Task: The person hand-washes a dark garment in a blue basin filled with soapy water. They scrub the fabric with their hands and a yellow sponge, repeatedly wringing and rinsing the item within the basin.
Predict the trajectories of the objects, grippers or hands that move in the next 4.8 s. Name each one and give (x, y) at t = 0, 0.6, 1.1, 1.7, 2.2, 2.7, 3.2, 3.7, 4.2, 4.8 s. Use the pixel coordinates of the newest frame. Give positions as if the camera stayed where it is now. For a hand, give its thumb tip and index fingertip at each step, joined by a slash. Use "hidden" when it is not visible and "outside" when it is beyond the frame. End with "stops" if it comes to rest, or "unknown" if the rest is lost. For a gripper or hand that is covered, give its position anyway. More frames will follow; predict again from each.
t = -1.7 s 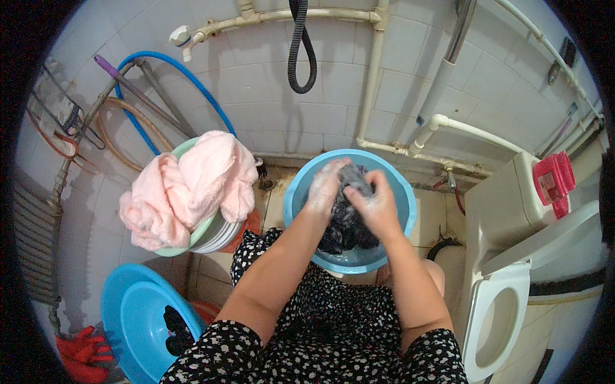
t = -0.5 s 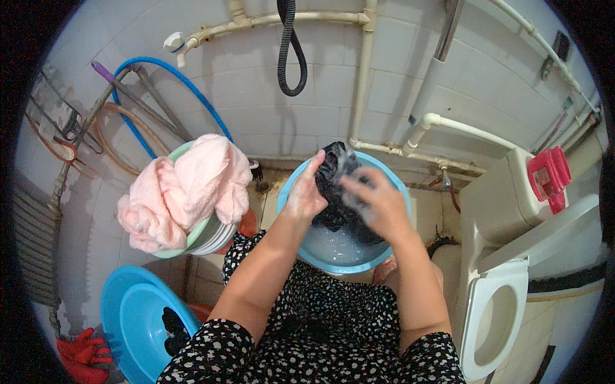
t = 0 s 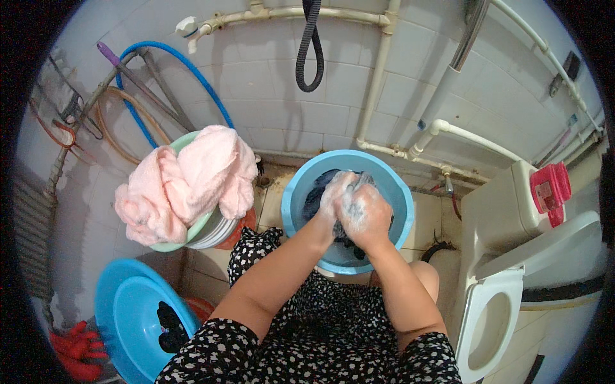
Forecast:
dark wet garment: (352, 206) (352, 204) (388, 202) (350, 185) (357, 202) (369, 201) (384, 194) (357, 203) (376, 203) (370, 203)
left hand: (351, 177)/(356, 179) (344, 159)/(350, 153) (374, 219)/(373, 195) (338, 162)/(354, 163) (356, 171)/(355, 166) (361, 185)/(358, 159) (349, 174)/(356, 168) (344, 168)/(359, 165) (360, 175)/(372, 181) (358, 164)/(366, 168)
right hand: (348, 192)/(361, 194) (352, 226)/(335, 212) (414, 179)/(421, 158) (344, 214)/(339, 207) (364, 182)/(372, 173) (378, 187)/(380, 170) (425, 167)/(427, 153) (356, 180)/(368, 169) (407, 172)/(413, 163) (373, 182)/(381, 167)

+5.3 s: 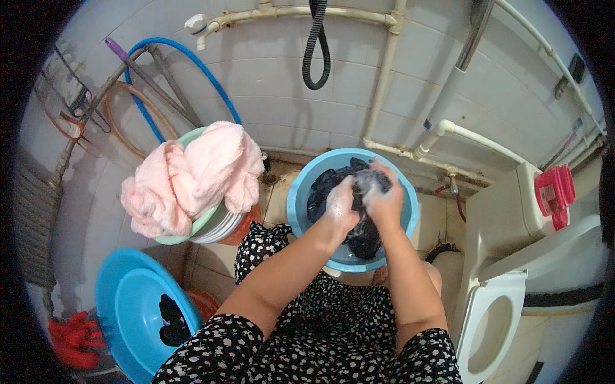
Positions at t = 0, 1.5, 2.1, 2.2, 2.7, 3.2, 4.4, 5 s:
dark wet garment: (364, 207) (349, 188) (369, 200) (358, 191) (359, 195) (354, 196) (354, 211) (375, 206)
left hand: (350, 174)/(363, 171) (320, 148)/(325, 140) (358, 176)/(362, 169) (345, 168)/(354, 161) (355, 159)/(353, 151) (351, 172)/(357, 178) (347, 149)/(347, 162) (375, 194)/(375, 176)
right hand: (365, 186)/(368, 170) (382, 190)/(386, 173) (365, 178)/(377, 166) (352, 190)/(368, 173) (354, 183)/(375, 164) (354, 183)/(367, 179) (357, 180)/(368, 175) (369, 190)/(383, 159)

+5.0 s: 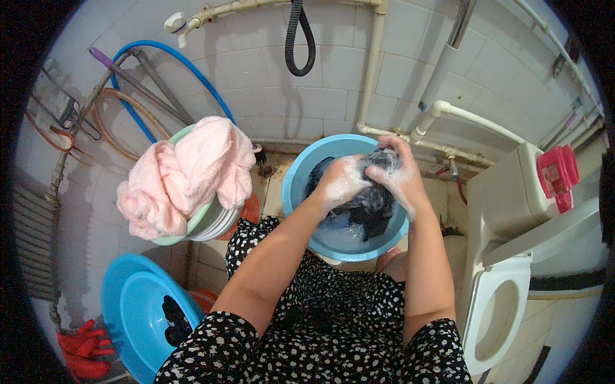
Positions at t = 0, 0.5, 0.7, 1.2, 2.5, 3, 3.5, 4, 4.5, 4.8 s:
dark wet garment: (372, 192) (334, 167) (347, 171) (330, 171) (360, 172) (354, 172) (313, 172) (316, 174) (322, 175) (331, 183)
yellow soap bar: hidden hidden hidden hidden hidden hidden hidden hidden (368, 207) (335, 170)
left hand: (372, 179)/(371, 161) (298, 131)/(305, 126) (304, 145)/(309, 140) (325, 149)/(341, 149) (338, 169)/(333, 153) (340, 159)/(337, 147) (302, 138)/(304, 127) (309, 143)/(313, 136) (305, 129)/(325, 134) (323, 150)/(342, 148)
right hand: (365, 176)/(378, 143) (369, 188)/(372, 172) (394, 166)/(399, 149) (336, 194)/(323, 169) (409, 136)/(402, 129) (370, 145)/(374, 125) (349, 235)/(341, 229) (336, 247)/(345, 239) (365, 216)/(361, 207) (329, 189)/(356, 148)

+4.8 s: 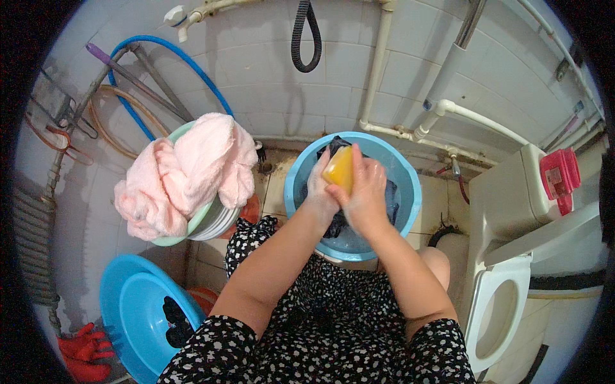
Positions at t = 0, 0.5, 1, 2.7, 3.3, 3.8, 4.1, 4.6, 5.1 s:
dark wet garment: (335, 182) (338, 208) (330, 175) (338, 181) (350, 173) (343, 181) (365, 187) (353, 188) (359, 203)
yellow soap bar: (340, 169) (343, 173) (376, 189) (377, 197) (410, 199) (387, 207) (423, 175) (379, 149) (362, 152)
left hand: (328, 148)/(346, 146) (343, 162)/(360, 163) (306, 132)/(332, 131) (314, 140)/(337, 140) (309, 148)/(333, 142) (333, 150)/(350, 148) (348, 158)/(371, 157) (353, 166)/(377, 158) (343, 155)/(375, 151)
right hand: (334, 189)/(361, 147) (341, 176)/(362, 149) (396, 164)/(367, 170) (374, 194)/(367, 166) (417, 201)/(391, 149) (378, 210)/(367, 178) (411, 153)/(425, 140) (355, 149)/(395, 119) (339, 160)/(371, 117)

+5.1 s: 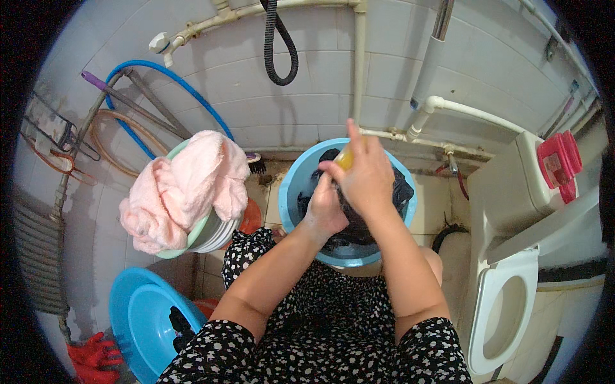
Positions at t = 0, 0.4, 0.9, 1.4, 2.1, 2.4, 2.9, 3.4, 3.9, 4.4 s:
dark wet garment: (348, 209) (338, 214) (342, 208) (348, 206) (359, 202) stops
yellow soap bar: (346, 158) (331, 168) (320, 188) (351, 150) (525, 116) (565, 123) (578, 135) (579, 137) (585, 140) (580, 144)
left hand: (328, 163)/(362, 156) (308, 166)/(345, 152) (309, 169)/(346, 153) (329, 164)/(357, 158) (332, 158)/(359, 158) (333, 160)/(359, 159) (334, 160)/(361, 159) (330, 158)/(356, 157) stops
right hand: (324, 168)/(352, 122) (313, 185)/(324, 142) (297, 215)/(301, 166) (340, 165)/(370, 132) (522, 107)/(514, 99) (569, 115)/(561, 105) (584, 146)/(579, 115) (581, 157)/(580, 120) (586, 146)/(589, 125) (582, 153)/(578, 127)

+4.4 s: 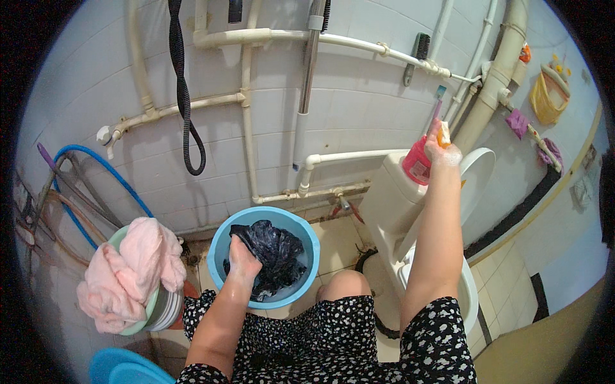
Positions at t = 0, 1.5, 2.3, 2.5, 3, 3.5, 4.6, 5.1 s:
dark wet garment: (270, 252) (271, 251) (258, 246) (253, 245) (251, 250) (243, 241) (249, 251) (260, 247)
yellow soap bar: (443, 135) (439, 139) (436, 153) stops
left hand: (243, 225)/(259, 218) (242, 225)/(260, 217) (230, 222)/(250, 218) (230, 228)/(242, 223) (240, 235)/(249, 229) (224, 220)/(232, 215) (203, 212)/(219, 211) (237, 219)/(245, 216)
right hand: (448, 140)/(439, 123) (441, 143)/(443, 135) (279, 213)/(259, 224) (265, 224)/(253, 228) (245, 239)/(253, 239) (241, 271)/(246, 240) (275, 274)/(265, 263) (266, 233)/(267, 210)

